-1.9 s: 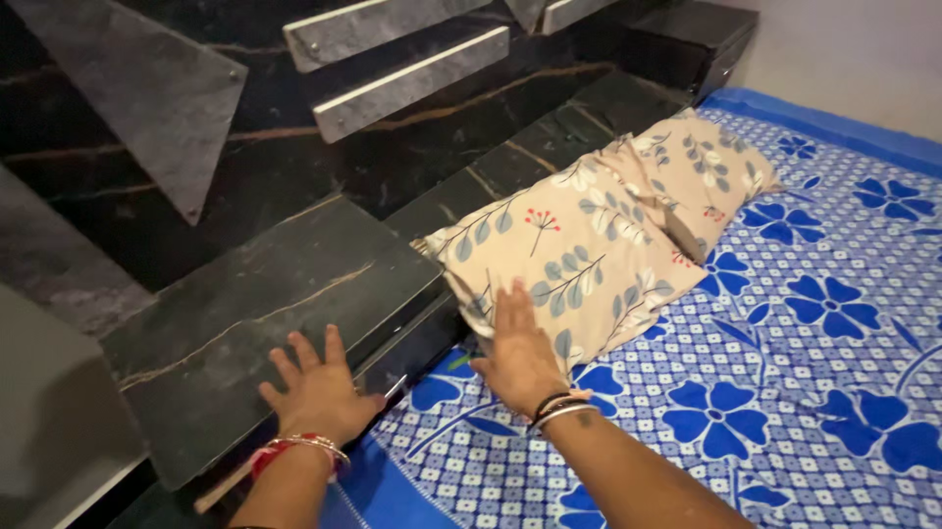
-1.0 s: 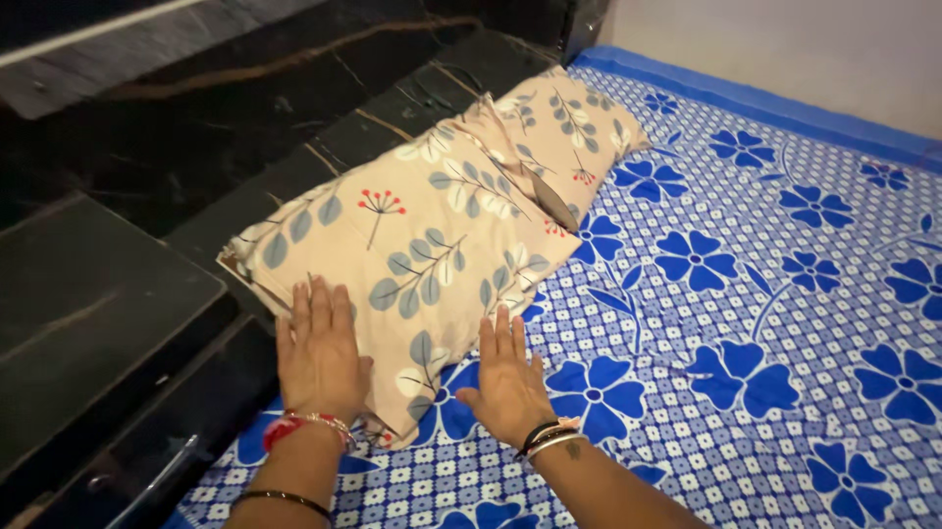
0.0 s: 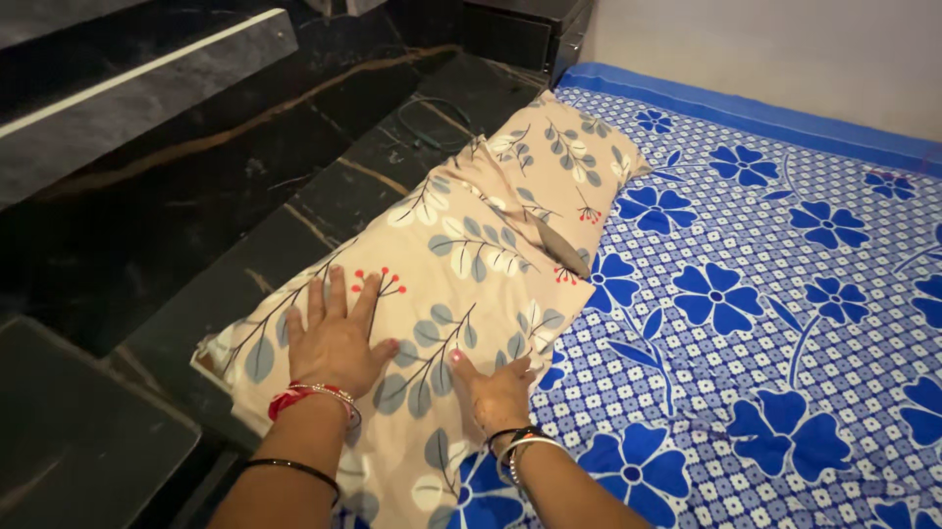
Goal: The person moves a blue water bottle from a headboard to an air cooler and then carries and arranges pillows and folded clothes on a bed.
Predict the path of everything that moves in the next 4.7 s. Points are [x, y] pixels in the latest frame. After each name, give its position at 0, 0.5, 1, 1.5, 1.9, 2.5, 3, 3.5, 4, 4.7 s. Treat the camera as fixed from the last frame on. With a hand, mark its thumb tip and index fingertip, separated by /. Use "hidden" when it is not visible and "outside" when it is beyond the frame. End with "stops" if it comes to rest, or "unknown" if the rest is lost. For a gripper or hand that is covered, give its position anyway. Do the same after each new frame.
beige leaf-print pillow: [412, 331] [416, 332] [413, 344] [473, 395] [549, 506] hidden hidden hidden hidden hidden
left hand: [397, 344]/[375, 272] [422, 354]/[391, 243] [411, 358]/[389, 244] [465, 396]/[422, 276] [537, 431]/[418, 345] unknown
right hand: [450, 356]/[532, 363] [427, 355]/[536, 366] [446, 377]/[525, 369] [515, 412]/[595, 384] [648, 385]/[674, 335] unknown

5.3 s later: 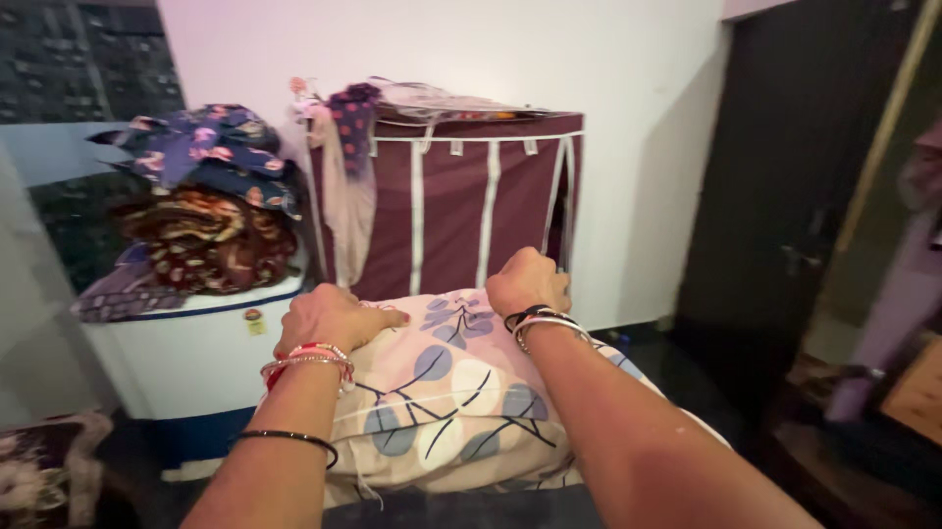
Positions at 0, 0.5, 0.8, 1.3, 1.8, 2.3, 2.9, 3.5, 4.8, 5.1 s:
beige leaf-print pillow: [449, 394] [351, 398] [330, 384] [303, 369] [174, 363] [118, 362] [7, 400] outside outside outside
left hand: [406, 322]/[355, 319] [285, 348]/[223, 359] [260, 350]/[207, 365] [247, 333]/[189, 334] [126, 330]/[81, 335] [77, 331]/[25, 336] outside outside outside [18, 491]/outside
right hand: [505, 282]/[504, 275] [379, 286]/[380, 281] [349, 283]/[351, 278] [345, 269]/[351, 267] [248, 261]/[249, 263] [197, 261]/[203, 264] [123, 306]/[115, 304] [63, 390]/[54, 384] [71, 522]/[73, 475] [109, 462]/[105, 424]

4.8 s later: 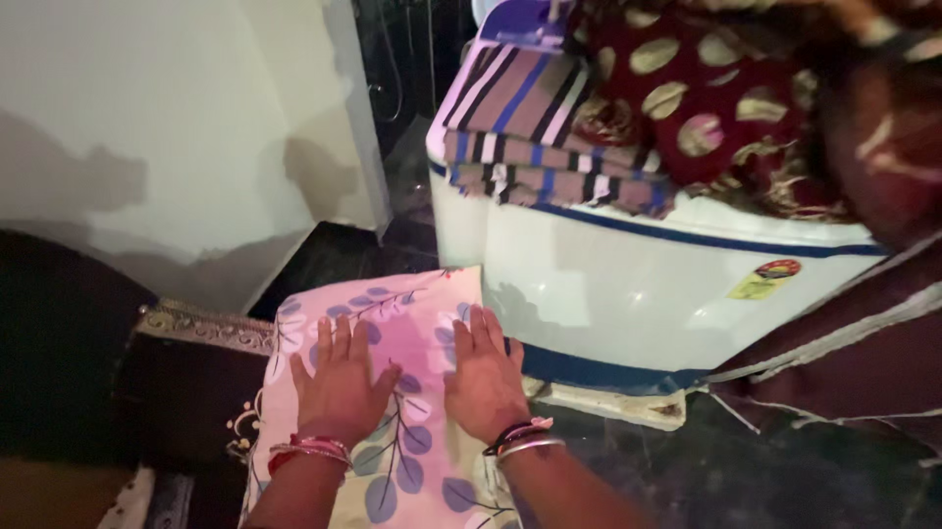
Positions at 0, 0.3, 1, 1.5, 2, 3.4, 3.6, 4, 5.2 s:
beige leaf-print pillow: [390, 411] [399, 436] [399, 436] hidden hidden hidden hidden hidden hidden
left hand: [397, 368]/[358, 320] [427, 335]/[384, 277] [679, 137]/[652, 24] outside outside outside outside outside outside
right hand: [452, 383]/[462, 322] [515, 346]/[519, 286] [809, 137]/[869, 69] outside outside outside outside outside outside

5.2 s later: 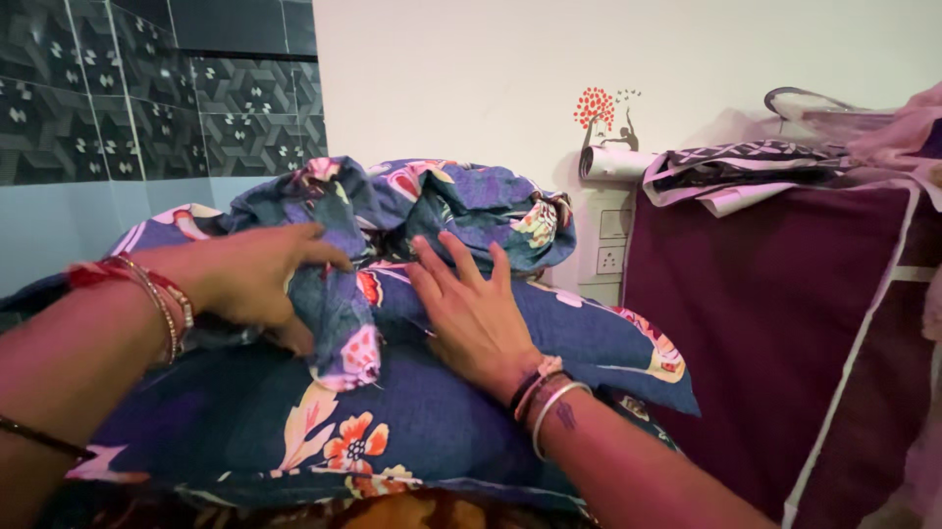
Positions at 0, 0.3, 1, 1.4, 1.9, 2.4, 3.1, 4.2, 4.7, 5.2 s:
dark blue floral pillow: [397, 306] [391, 301] [396, 292] [369, 314] [388, 309] [361, 310] [410, 341] [459, 287] [461, 180] [378, 121]
crumpled blue floral cloth: [375, 228] [366, 226] [368, 199] [346, 219] [383, 233] stops
left hand: [300, 355]/[346, 262] [305, 277]/[295, 240] [177, 208]/[152, 195] [382, 258]/[365, 234] [275, 254]/[264, 252] [225, 308]/[242, 270] [270, 377]/[215, 298] [248, 290]/[237, 270] [393, 359]/[303, 247] [338, 287]/[213, 237]
right hand: [436, 339]/[416, 270] [447, 287]/[433, 264] [466, 296]/[445, 276] [427, 311]/[409, 283] [446, 322]/[416, 283] [414, 307]/[397, 270] [419, 387]/[421, 289] [508, 258]/[490, 237] [578, 91]/[592, 62] [491, 9]/[486, 3]

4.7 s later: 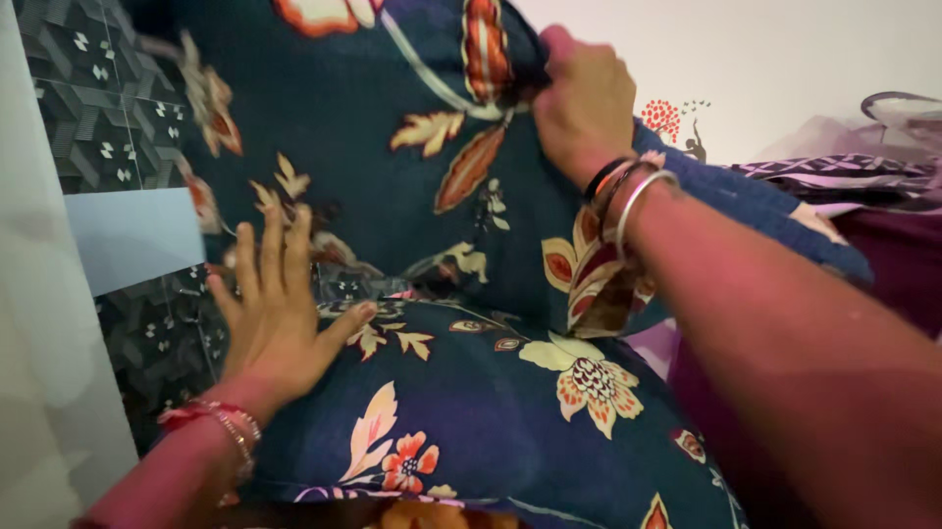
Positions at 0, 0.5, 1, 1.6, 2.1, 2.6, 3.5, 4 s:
dark blue floral pillow: [427, 154] [356, 105] [410, 249] [402, 289] [415, 315] [503, 290] outside hidden
left hand: [374, 309]/[296, 212] [326, 244]/[219, 203] [172, 190]/[249, 203] [188, 266]/[147, 274] [245, 336]/[193, 365] [344, 332]/[302, 296] [789, 434]/[733, 374] outside
right hand: [533, 81]/[545, 56] [456, 9]/[452, 4] [500, 254]/[477, 210] [591, 289]/[659, 283] [606, 344]/[603, 344] [712, 353]/[715, 312] outside unknown

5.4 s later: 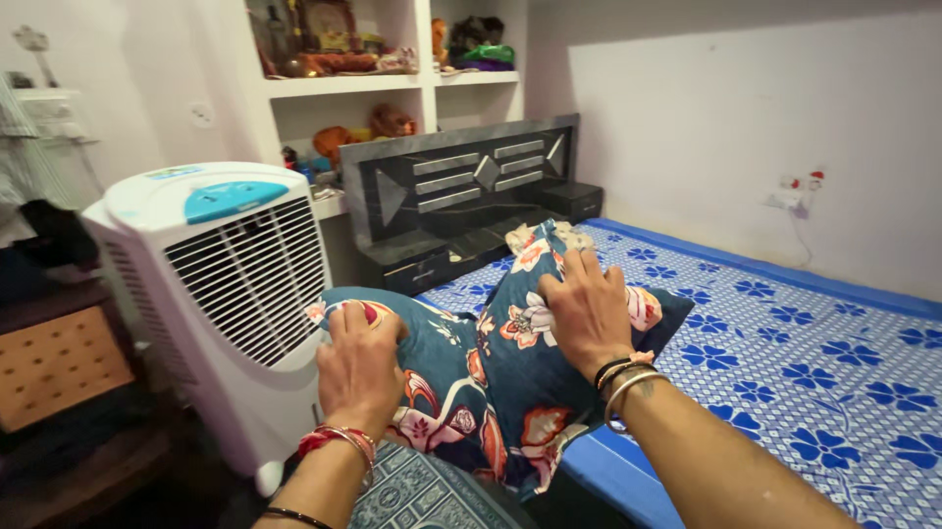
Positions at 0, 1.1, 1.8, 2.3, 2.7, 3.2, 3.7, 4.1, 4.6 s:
dark blue floral pillow: [483, 360] [522, 253] [537, 212] [541, 190] [534, 186] [528, 195] [524, 200] [519, 223] [518, 262]
left hand: [389, 359]/[401, 336] [465, 255]/[467, 247] [491, 214]/[491, 208] [499, 195]/[500, 190] [496, 194]/[496, 189] [492, 199]/[491, 195] [491, 208]/[490, 202] [490, 242]/[487, 234] [501, 266]/[493, 250]
right hand: [559, 300]/[551, 298] [578, 221]/[566, 216] [583, 185]/[572, 181] [586, 169]/[577, 164] [577, 168]/[570, 163] [574, 180]/[568, 175] [570, 184]/[563, 181] [557, 204]/[550, 200] [558, 254]/[561, 238]

